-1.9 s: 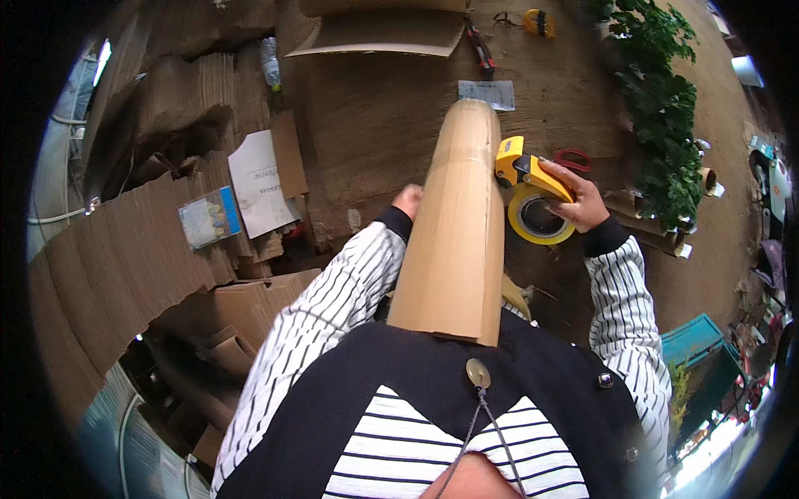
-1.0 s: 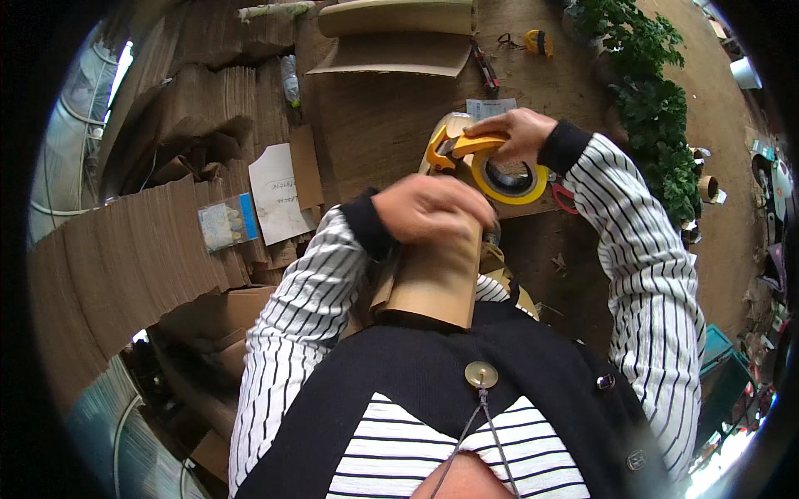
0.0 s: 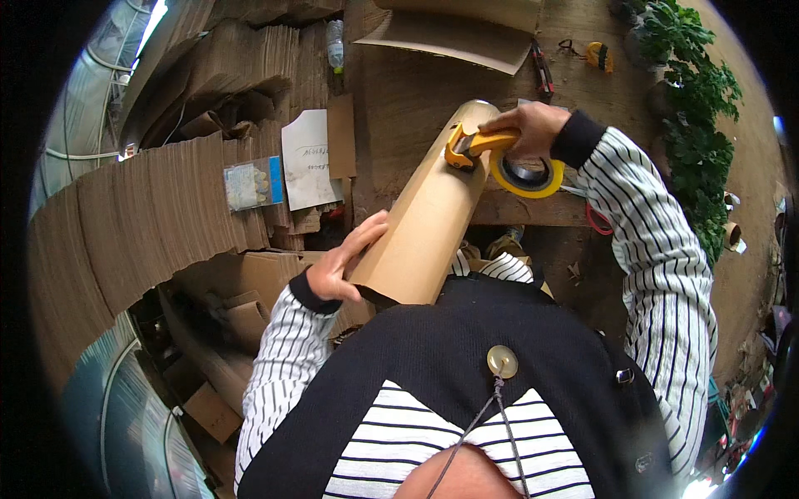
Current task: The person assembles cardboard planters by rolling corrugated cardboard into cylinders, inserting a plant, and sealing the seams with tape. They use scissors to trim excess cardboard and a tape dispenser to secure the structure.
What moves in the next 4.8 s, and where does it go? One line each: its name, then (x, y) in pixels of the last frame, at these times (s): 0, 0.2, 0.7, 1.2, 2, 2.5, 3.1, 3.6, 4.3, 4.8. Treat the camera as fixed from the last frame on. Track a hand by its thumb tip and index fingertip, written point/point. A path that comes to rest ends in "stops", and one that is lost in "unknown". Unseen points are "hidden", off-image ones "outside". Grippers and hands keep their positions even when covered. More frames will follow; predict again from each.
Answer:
cardboard planter tube: (424, 212) (426, 211) (413, 200) (416, 205) (399, 206) (375, 191) (337, 157) (337, 139) (381, 162) (418, 171)
yellow tape dispenser: (509, 160) (507, 162) (498, 163) (493, 162) (465, 202) (478, 150) (540, 194) (618, 150) stops
red-handled scissors: (592, 212) (592, 212) (592, 212) (592, 212) (592, 212) (592, 212) (592, 212) (592, 212) (581, 228) (506, 321)
left hand: (358, 300)/(386, 234) (382, 267)/(380, 226) (386, 278)/(390, 254) (376, 268)/(370, 240) (346, 268)/(349, 249) (343, 257)/(335, 245) (294, 192)/(262, 167) (262, 124)/(257, 114) (324, 42)/(312, 48) (556, 104)/(551, 91)
right hand: (512, 158)/(487, 129) (510, 161)/(487, 133) (504, 168)/(482, 139) (496, 166)/(469, 138) (484, 204)/(466, 185) (489, 151)/(494, 120) (553, 188)/(567, 181) (599, 179)/(613, 180) (553, 207)/(557, 207) (501, 291)/(504, 291)

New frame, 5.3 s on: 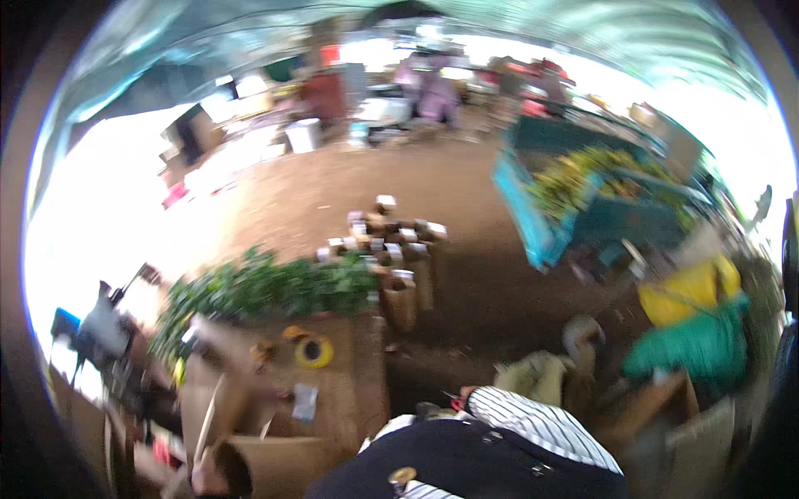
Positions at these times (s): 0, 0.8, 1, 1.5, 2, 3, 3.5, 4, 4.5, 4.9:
cardboard planter tube: (268, 467) (261, 479) (282, 479) (285, 470) (266, 473) (253, 496) outside outside outside outside
red-handled scissors: (457, 400) hidden hidden hidden (406, 388) (295, 451) (213, 474) (194, 486) (197, 487) (217, 490)
left hand: (227, 404)/(222, 398) (214, 481)/(210, 475) (238, 482)/(230, 475) (247, 481)/(235, 472) (232, 486)/(224, 474) outside/(228, 487) outside/(218, 489) outside/(221, 498) outside outside
right hand: (441, 406)/(443, 402) (434, 383)/(437, 376) (435, 380)/(438, 373) (443, 372)/(445, 363) (429, 384)/(422, 373) (354, 423)/(323, 408) (261, 457)/(236, 427) (221, 472)/(200, 449) (219, 475)/(198, 454) (266, 473)/(238, 453)

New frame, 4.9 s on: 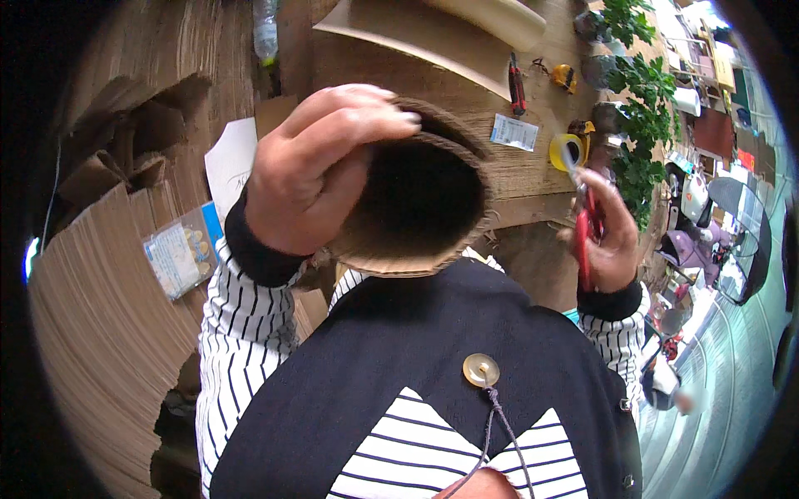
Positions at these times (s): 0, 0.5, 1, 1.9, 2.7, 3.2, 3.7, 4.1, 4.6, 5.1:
cardboard planter tube: (409, 190) (452, 218) (531, 195) (514, 266) (533, 244) (498, 261) (510, 270) (541, 280) (535, 285) (539, 274)
red-handled scissors: (583, 206) (535, 226) (564, 238) (550, 243) (561, 231) (543, 212) (544, 210) (547, 211) (548, 212) (560, 201)
wide cardboard strip: hidden hidden hidden (587, 223) (596, 213) (556, 218) (591, 187) (604, 240) (592, 237) (604, 232)
left hand: (351, 143)/(403, 127) (385, 165)/(438, 166) (486, 134)/(540, 142) (498, 205)/(534, 222) (540, 181)/(563, 194) (535, 217)/(530, 198) (537, 217)/(580, 186) (555, 254)/(593, 215) (528, 276)/(561, 250) (531, 242)/(570, 243)
right hand: (554, 235)/(578, 174) (535, 249)/(545, 211) (562, 214)/(565, 173) (550, 220)/(556, 191) (559, 222)/(579, 207) (545, 222)/(555, 211) (545, 224)/(556, 209) (550, 222)/(554, 205) (552, 225)/(560, 207) (561, 211)/(568, 194)

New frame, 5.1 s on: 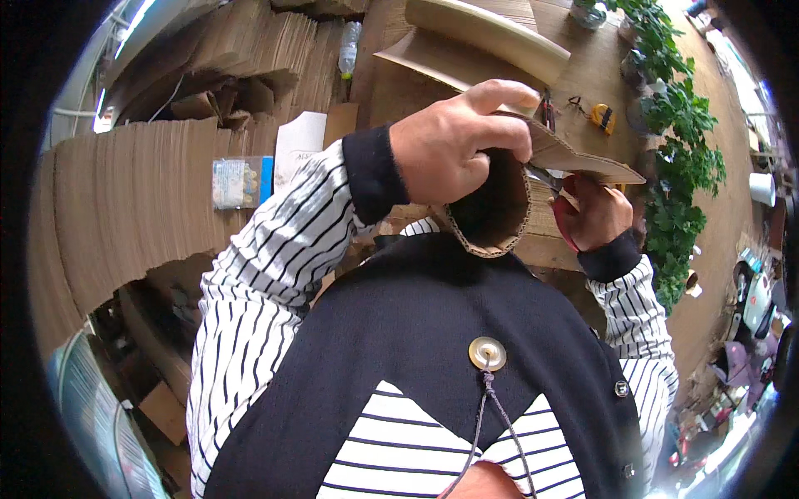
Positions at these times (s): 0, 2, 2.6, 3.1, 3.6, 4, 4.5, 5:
cardboard planter tube: (487, 200) (440, 173) (433, 148) (444, 154) (444, 150) (434, 150) (443, 170) (464, 179)
red-handled scissors: (558, 191) (540, 171) (543, 161) (541, 157) (541, 144) (543, 149) (531, 151) (523, 154)
wide cardboard strip: (562, 152) (542, 137) (551, 118) (578, 119) (560, 102) (541, 105) (539, 113) (545, 108)
left hand: (473, 157)/(518, 160) (464, 114)/(471, 99) (427, 70)/(431, 62) (474, 92)/(483, 84) (463, 84)/(470, 75) (456, 83)/(451, 63) (475, 118)/(475, 93) (422, 163)/(427, 126)
right hand: (559, 202)/(567, 184) (540, 183)/(555, 164) (543, 178)/(558, 156) (537, 167)/(552, 148) (548, 154)/(561, 137) (544, 163)/(561, 142) (529, 162)/(543, 137) (528, 155)/(535, 135)

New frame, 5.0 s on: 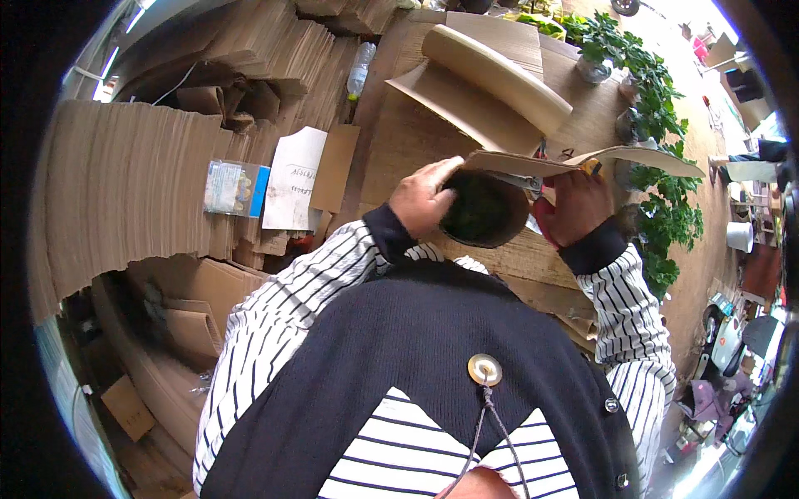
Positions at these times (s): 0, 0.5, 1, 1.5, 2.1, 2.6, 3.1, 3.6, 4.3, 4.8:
cardboard planter tube: (483, 208) (485, 210) (461, 197) (458, 231) (476, 215) (492, 207) (506, 215) (509, 233) (508, 241) (497, 231)
red-handled scissors: (537, 195) (531, 185) (551, 200) (498, 256) (540, 256) (537, 270) (543, 285) (542, 283) (544, 288) (546, 266)
wide cardboard strip: (574, 163) (577, 152) (527, 155) (497, 172) stops
left hand: (449, 188)/(458, 157) (453, 180)/(475, 155) (438, 174)/(452, 140) (455, 207)/(467, 190) (455, 185)/(469, 168) (468, 184)/(484, 157) (475, 217)/(487, 172) (492, 256)/(487, 206) (487, 261)/(512, 196) (467, 235)/(502, 188)
right hand: (542, 196)/(549, 180) (538, 195)/(543, 182) (540, 212)/(555, 208) (499, 258)/(506, 254) (522, 276)/(551, 250) (518, 285)/(549, 272) (517, 300)/(553, 287) (516, 296)/(551, 287) (536, 293)/(556, 291) (543, 277)/(558, 269)

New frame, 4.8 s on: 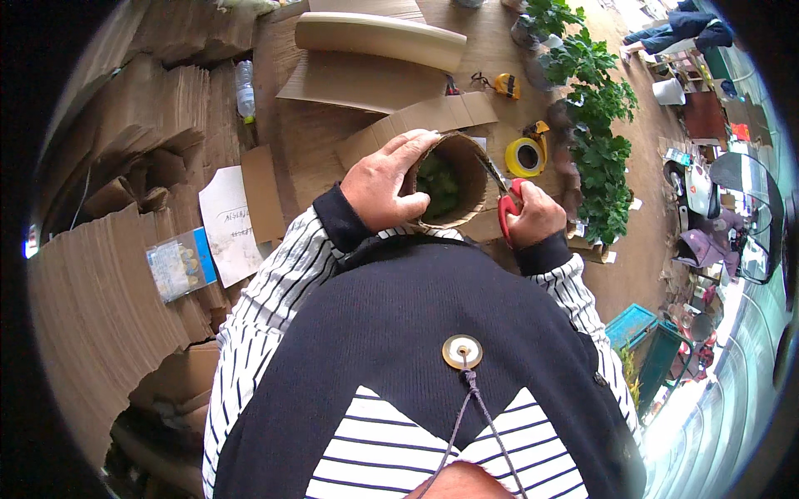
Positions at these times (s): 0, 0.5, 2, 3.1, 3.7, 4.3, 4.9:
cardboard planter tube: (446, 181) (432, 181) (424, 198) (431, 209) (422, 213) (419, 212) (383, 205)
red-handled scissors: (504, 191) (504, 178) (491, 161) (465, 159) (467, 161) (469, 157) (465, 205)
thin cardboard strip: (487, 162) (488, 166) (496, 178) (493, 183) (504, 184) (476, 176) hidden
left hand: (419, 198)/(433, 138) (396, 176)/(418, 131) (385, 190)/(392, 160) (394, 199)/(398, 169) (379, 202)/(400, 170) (388, 211)/(392, 188) (342, 189)/(343, 174)
right hand: (507, 202)/(517, 189) (509, 184)/(519, 175) (500, 168)/(503, 151) (478, 161)/(479, 146) (481, 160)/(482, 149) (482, 161)/(483, 150) (474, 212)/(477, 203)

